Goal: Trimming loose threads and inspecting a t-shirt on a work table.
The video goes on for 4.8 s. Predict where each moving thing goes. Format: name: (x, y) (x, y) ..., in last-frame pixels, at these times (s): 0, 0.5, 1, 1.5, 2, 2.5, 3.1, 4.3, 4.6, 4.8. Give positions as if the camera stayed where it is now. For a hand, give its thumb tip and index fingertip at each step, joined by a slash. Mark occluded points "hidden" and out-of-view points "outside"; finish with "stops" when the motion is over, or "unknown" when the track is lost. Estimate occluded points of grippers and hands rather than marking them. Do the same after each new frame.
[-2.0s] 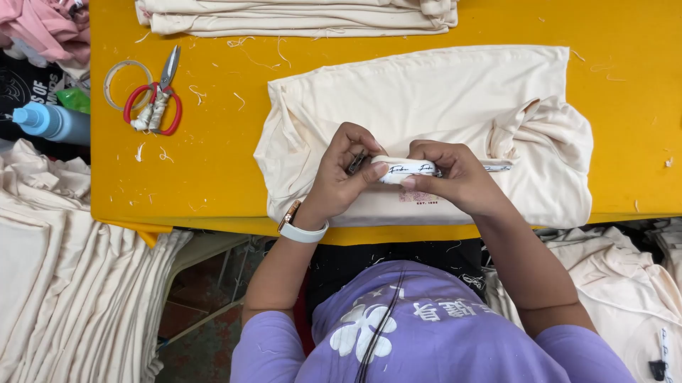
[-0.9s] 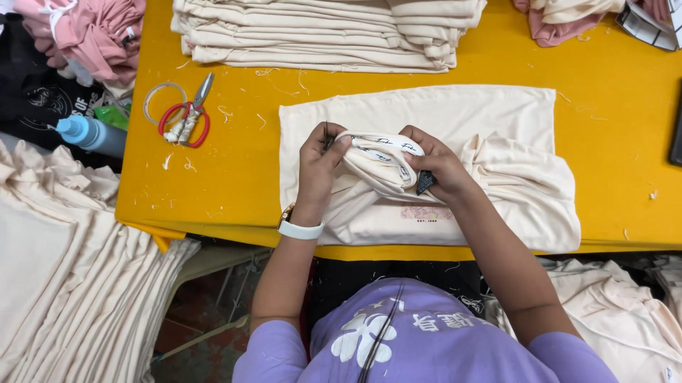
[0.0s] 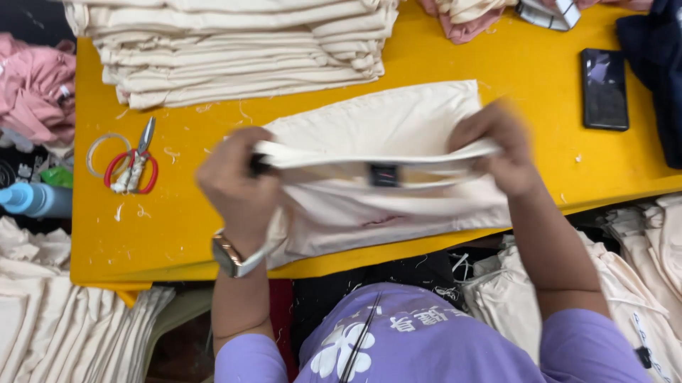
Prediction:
cream FUBU t-shirt: (378, 181) (380, 157) (372, 167) (388, 164) (374, 159) (358, 168) (363, 169) stops
black thread snips: (259, 163) (258, 83) (206, 149) (206, 149) (206, 149) (206, 149) (206, 149) (394, 206) (403, 208) (410, 199)
left hand: (262, 164)/(270, 141) (282, 88)/(259, 71) (353, 96)/(348, 87) (416, 86)/(416, 39) (456, 163)/(444, 124) (367, 174)/(363, 138) (375, 208)/(372, 198) (397, 216)/(389, 200) (397, 220)/(397, 205) (398, 212)/(403, 202)
right hand: (481, 160)/(468, 140) (551, 69)/(561, 71) (508, 110)/(511, 94) (555, 97)/(563, 95) (531, 88)/(550, 70) (424, 164)/(414, 141) (401, 209)/(397, 201) (416, 196)/(412, 199) (414, 194)/(415, 197) (416, 192)/(417, 197)

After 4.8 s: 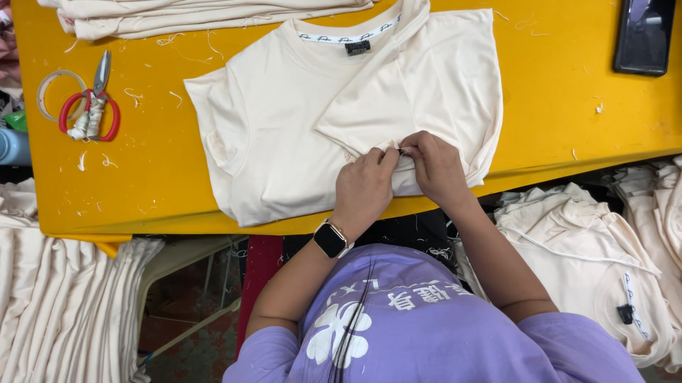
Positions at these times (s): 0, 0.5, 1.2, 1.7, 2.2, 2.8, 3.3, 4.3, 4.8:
cream FUBU t-shirt: (352, 117) (351, 116) (349, 116) (349, 118) (350, 120) (345, 116) (344, 118) (335, 120) (335, 116)
black thread snips: (399, 152) (378, 161) (378, 162) (389, 157) (377, 162) (163, 132) (149, 156) stops
left hand: (385, 166)/(392, 155) (381, 171)/(372, 157) (378, 170)/(372, 162) (384, 166)/(383, 161) (377, 171)/(372, 162) (179, 127)/(159, 116) (346, 129)/(342, 111) (314, 116)/(306, 74) (327, 131)/(345, 108)
right hand: (407, 144)/(408, 150) (402, 147)/(404, 152) (398, 151)/(397, 154) (405, 146)/(403, 148) (423, 136)/(419, 143) (377, 153)/(395, 147) (448, 169)/(451, 162) (503, 109)/(491, 90) (524, 101)/(493, 129)

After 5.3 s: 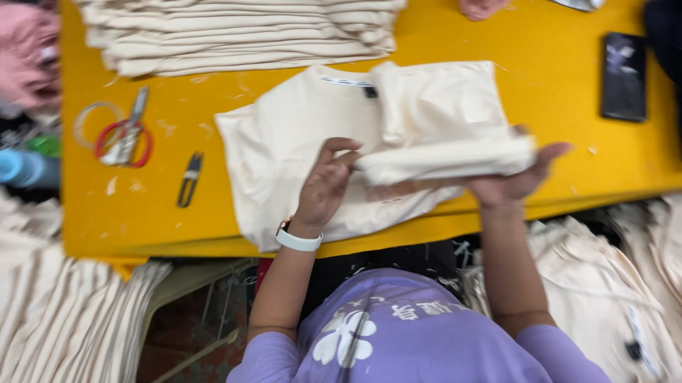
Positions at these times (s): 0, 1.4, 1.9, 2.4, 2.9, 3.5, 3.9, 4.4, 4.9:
red-handled scissors: (128, 133) (384, 175) (399, 182) (402, 182) (408, 179) (408, 179) (398, 184) (399, 178) (403, 176)
left hand: (345, 169)/(350, 145) (389, 201)/(385, 170) (394, 204)/(394, 183) (393, 206)/(397, 185) (399, 206)/(402, 179) (397, 206)/(403, 183) (389, 209)/(391, 184) (391, 203)/(392, 177) (393, 203)/(398, 175)
right hand: (564, 147)/(523, 130) (436, 151)/(455, 111) (431, 164)/(462, 117) (437, 162)/(460, 127) (435, 160)/(460, 123) (434, 162)/(461, 122) (437, 147)/(458, 114) (429, 153)/(459, 112) (425, 157)/(454, 118)

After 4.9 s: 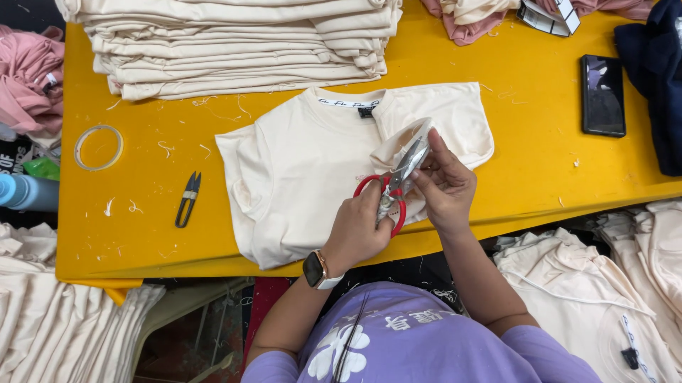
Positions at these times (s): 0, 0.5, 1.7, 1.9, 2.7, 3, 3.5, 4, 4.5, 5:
left hand: (383, 218)/(386, 191) (374, 221)/(376, 194) (381, 222)/(384, 196) (376, 225)/(382, 200) (379, 227)/(383, 202) (383, 225)/(387, 197) (386, 225)/(387, 198) (390, 226)/(389, 200) (391, 230)/(389, 206) (389, 235)/(389, 212)

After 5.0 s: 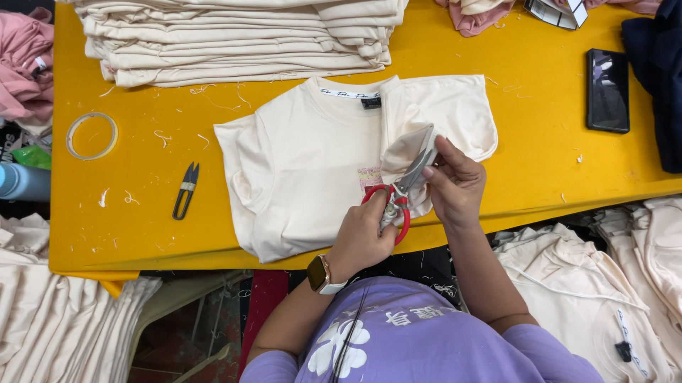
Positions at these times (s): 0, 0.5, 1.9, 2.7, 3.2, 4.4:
red-handled scissors: (395, 198) (398, 198) (397, 198) (370, 179) (382, 140) (346, 136)
left hand: (391, 229)/(392, 206) (390, 227)/(395, 208) (391, 226)/(393, 203) (382, 197)/(382, 171) (380, 165)/(382, 141) (377, 133)/(361, 128)
right hand: (423, 172)/(443, 139) (430, 170)/(446, 142) (427, 167)/(441, 140) (430, 165)/(450, 124) (415, 192)/(416, 195) (398, 163)/(407, 132)

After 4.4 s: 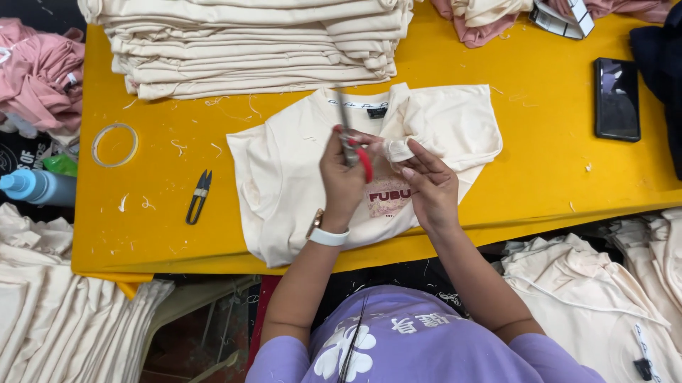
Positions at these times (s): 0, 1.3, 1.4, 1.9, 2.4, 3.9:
cream FUBU t-shirt: (357, 168) (359, 166) (358, 165) (373, 161) (391, 172) (382, 173)
red-handled scissors: (351, 147) (338, 152) (349, 157) (252, 144) (184, 177) (184, 177)
left hand: (381, 144)/(366, 139) (369, 156)/(355, 151) (380, 166)/(365, 153) (258, 150)/(250, 146) (288, 149)/(275, 133) (340, 127)/(345, 120)
right hand: (403, 173)/(412, 142) (412, 158)/(425, 124) (416, 156)/(429, 120) (591, 90)/(591, 83) (324, 172)/(322, 168) (391, 219)/(387, 223)

